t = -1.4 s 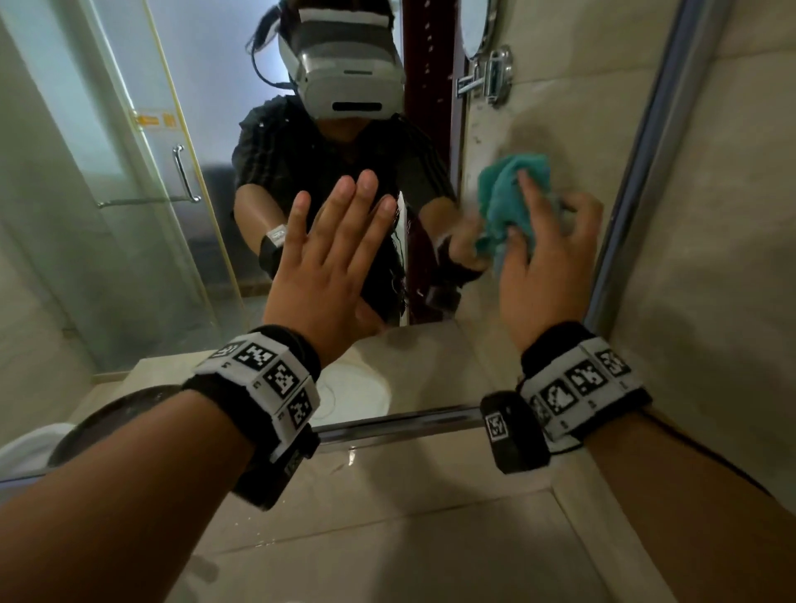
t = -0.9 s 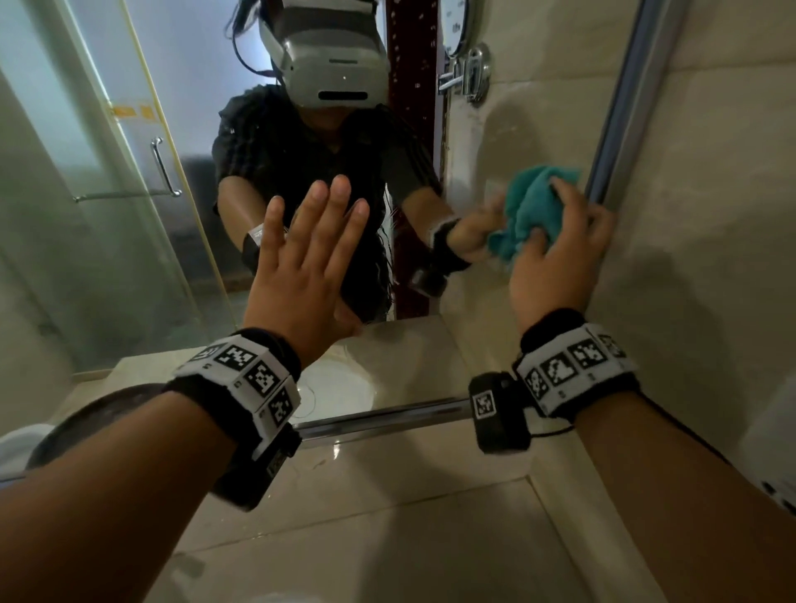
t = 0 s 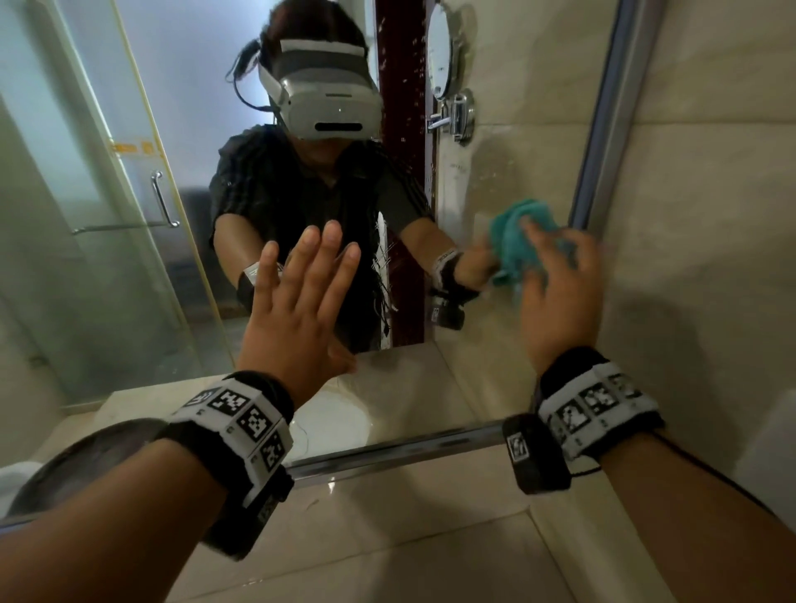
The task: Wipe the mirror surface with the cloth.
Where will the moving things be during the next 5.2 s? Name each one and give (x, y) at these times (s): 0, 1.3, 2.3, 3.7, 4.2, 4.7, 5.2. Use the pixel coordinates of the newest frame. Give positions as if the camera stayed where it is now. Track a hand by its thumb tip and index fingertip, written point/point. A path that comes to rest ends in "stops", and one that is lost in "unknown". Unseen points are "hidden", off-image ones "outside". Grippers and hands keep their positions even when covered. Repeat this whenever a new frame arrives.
teal cleaning cloth: (522, 241) (421, 190) (388, 174) (534, 138) (477, 102) (475, 36) outside
left hand: (348, 365)/(339, 246) (363, 257)/(346, 79) (372, 249)/(339, 67) (371, 257)/(340, 73) stops
right hand: (527, 269)/(526, 219) (439, 231)/(416, 179) (411, 220)/(369, 176) (544, 185)/(538, 129) (450, 160)/(444, 120) (462, 75)/(467, 5) (454, 27)/outside

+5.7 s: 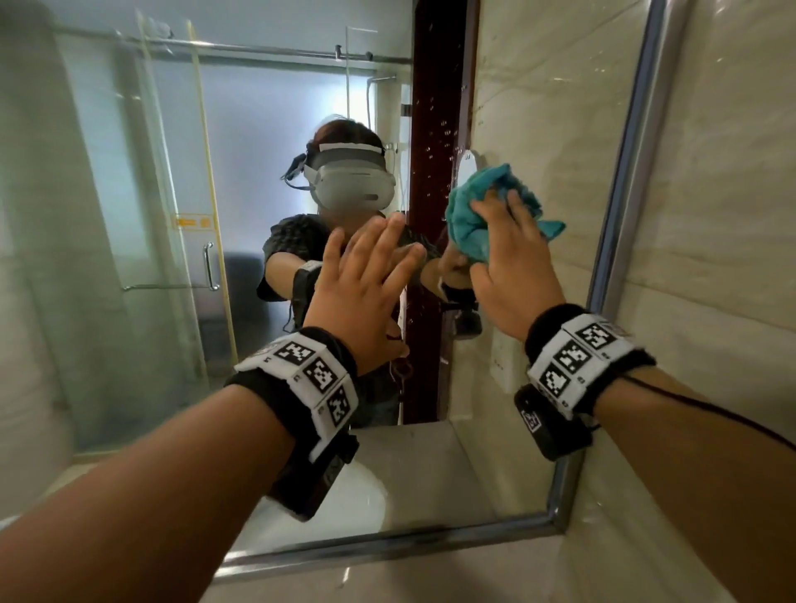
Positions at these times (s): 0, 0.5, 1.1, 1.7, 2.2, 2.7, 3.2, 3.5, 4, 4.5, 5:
teal cleaning cloth: (489, 211) (434, 217) (450, 157) (429, 153) (468, 108) (485, 135) (513, 137) (554, 155) (586, 169) (539, 185) (432, 134)
left hand: (413, 340)/(418, 232) (386, 311)/(400, 190) (387, 310)/(401, 191) (389, 311)/(400, 186) (387, 312)/(400, 188) (397, 308)/(401, 191) (421, 262)/(420, 113) (424, 264)/(419, 113) (426, 265)/(419, 113) (426, 264)/(418, 113) (393, 255)/(372, 98)
right hand: (480, 257)/(475, 199) (446, 244)/(419, 199) (459, 168)/(446, 133) (431, 160)/(421, 117) (482, 127)/(459, 71) (490, 166)/(472, 112) (519, 162)/(503, 112) (567, 158)/(553, 110) (600, 171)/(598, 118) (544, 210)/(532, 158) (450, 183)/(417, 132)

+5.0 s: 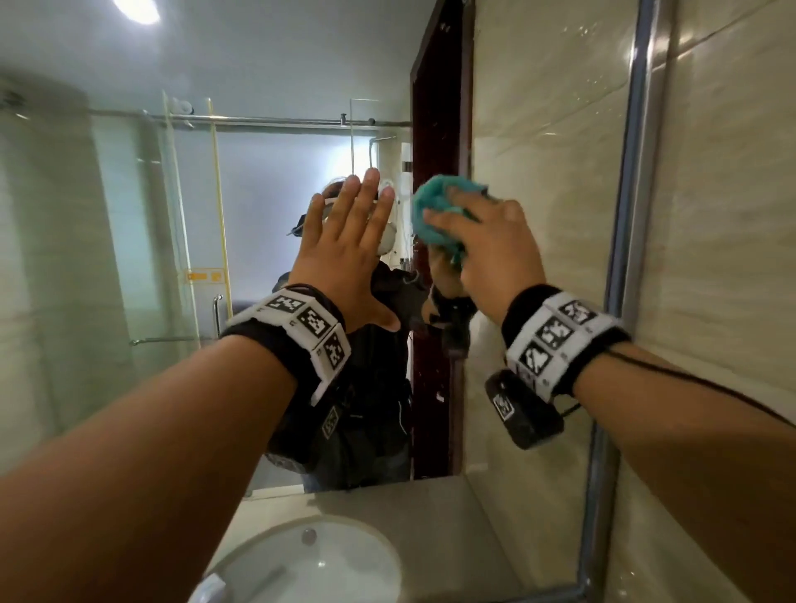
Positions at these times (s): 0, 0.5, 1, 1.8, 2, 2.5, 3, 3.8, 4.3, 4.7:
teal cleaning cloth: (439, 211) (425, 204) (485, 166) (495, 452) (498, 475) (486, 522) (478, 533) (439, 543) (459, 499) (462, 433)
left hand: (407, 321)/(384, 184) (405, 320)/(383, 185) (405, 321)/(384, 185) (448, 413)/(461, 328) (456, 449)/(447, 411) (403, 430)/(404, 424) (367, 460)/(355, 451) (431, 475)/(441, 456) (486, 453)/(454, 473) (463, 424)/(445, 376)
right hand: (458, 253)/(426, 210) (440, 247)/(410, 207) (504, 203)/(469, 153) (513, 425)/(514, 394) (521, 423)/(513, 397) (517, 417)/(501, 400) (490, 469)/(479, 474) (455, 513)/(462, 477) (463, 434)/(480, 433) (455, 405)/(450, 372)

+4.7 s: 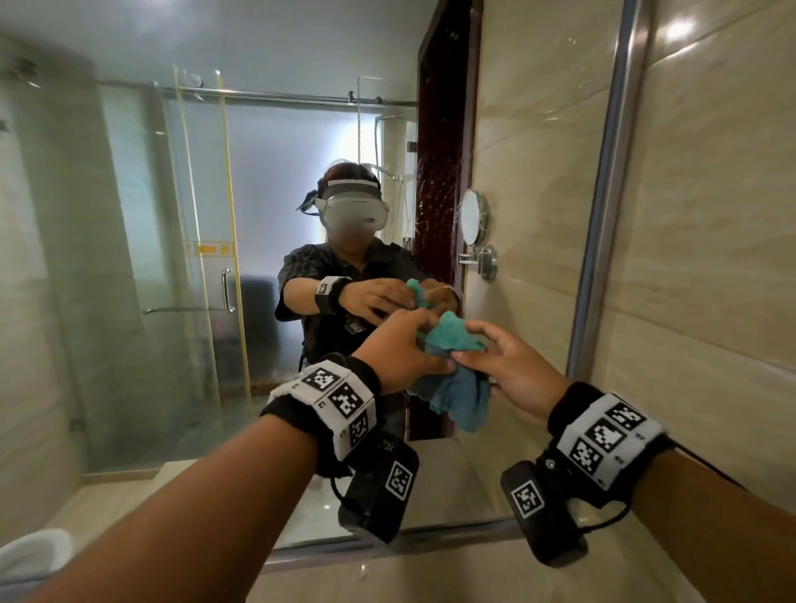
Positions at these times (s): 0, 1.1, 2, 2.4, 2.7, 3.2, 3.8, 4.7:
teal cleaning cloth: (455, 370) (428, 263) (421, 237) (429, 267) (450, 235) (433, 300) (439, 362) (436, 362)
left hand: (456, 363)/(444, 329) (410, 303)/(391, 191) (409, 303)/(390, 192) (409, 305)/(390, 191) (410, 308)/(391, 190) (412, 307)/(393, 190) (404, 330)/(404, 216) (386, 416)/(406, 321)
right hand: (451, 349)/(448, 324) (416, 285)/(412, 260) (434, 267)/(409, 227) (439, 298)/(404, 275) (456, 267)/(439, 230) (438, 326)/(408, 306) (456, 399)/(420, 386) (432, 382)/(407, 374)

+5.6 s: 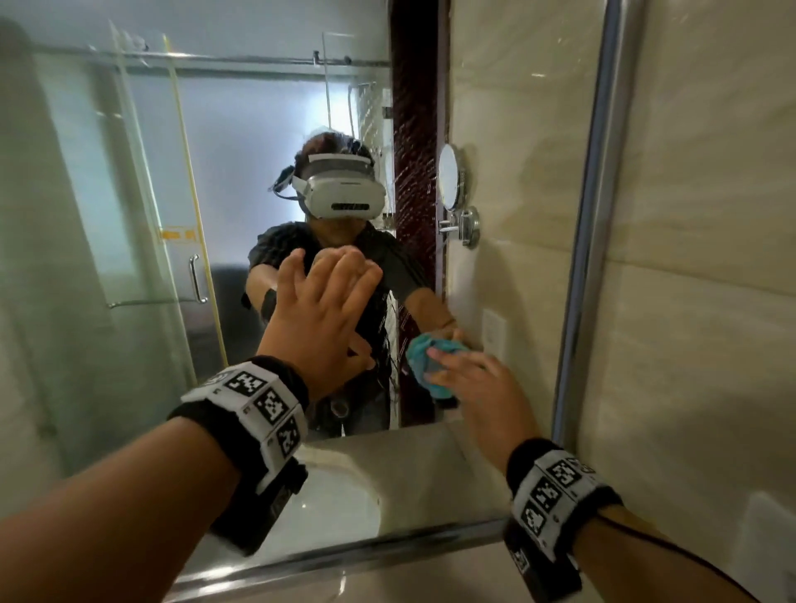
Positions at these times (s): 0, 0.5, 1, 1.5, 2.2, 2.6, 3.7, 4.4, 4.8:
teal cleaning cloth: (433, 363) (448, 134) (423, 75) (417, 2) outside outside outside outside outside
left hand: (361, 369)/(363, 266) (390, 209)/(350, 23) (393, 205)/(346, 22) (391, 205)/(347, 21) (382, 148)/outside (383, 153)/outside (386, 152)/outside (352, 105)/outside (358, 108)/outside
right hand: (443, 383)/(421, 363) (446, 157)/(449, 112) (433, 124)/(408, 74) (433, 38)/outside (364, 31)/outside outside outside outside outside

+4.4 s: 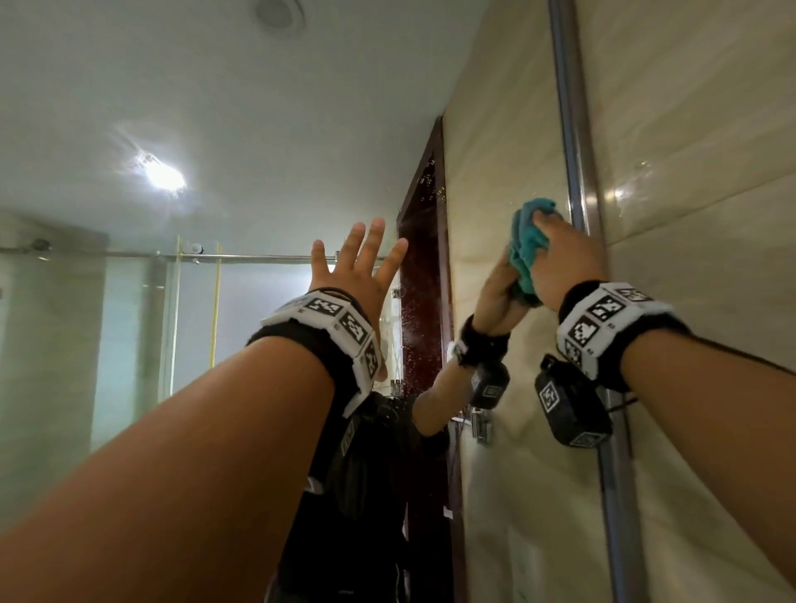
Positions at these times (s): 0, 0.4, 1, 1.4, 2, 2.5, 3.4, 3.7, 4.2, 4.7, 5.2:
teal cleaning cloth: (530, 245) (545, 246) (519, 238) (442, 215) (388, 189) (389, 184) (493, 209) (536, 193) (536, 210) (452, 216) (414, 281)
left hand: (378, 371)/(398, 237) (382, 373)/(398, 237) (372, 348)/(399, 235) (387, 332)/(378, 207) (395, 338)/(380, 209) (395, 339)/(379, 208) (394, 340)/(381, 207) (396, 342)/(380, 206) (396, 340)/(382, 207) (395, 341)/(381, 206) (407, 396)/(370, 270)
right hand: (541, 250)/(537, 212) (558, 254)/(555, 211) (527, 238)/(529, 203) (460, 217)/(433, 180) (401, 199)/(376, 168) (407, 200)/(379, 159) (502, 208)/(479, 178) (545, 183)/(538, 151) (526, 202)/(526, 171) (461, 215)/(442, 190) (435, 308)/(399, 282)

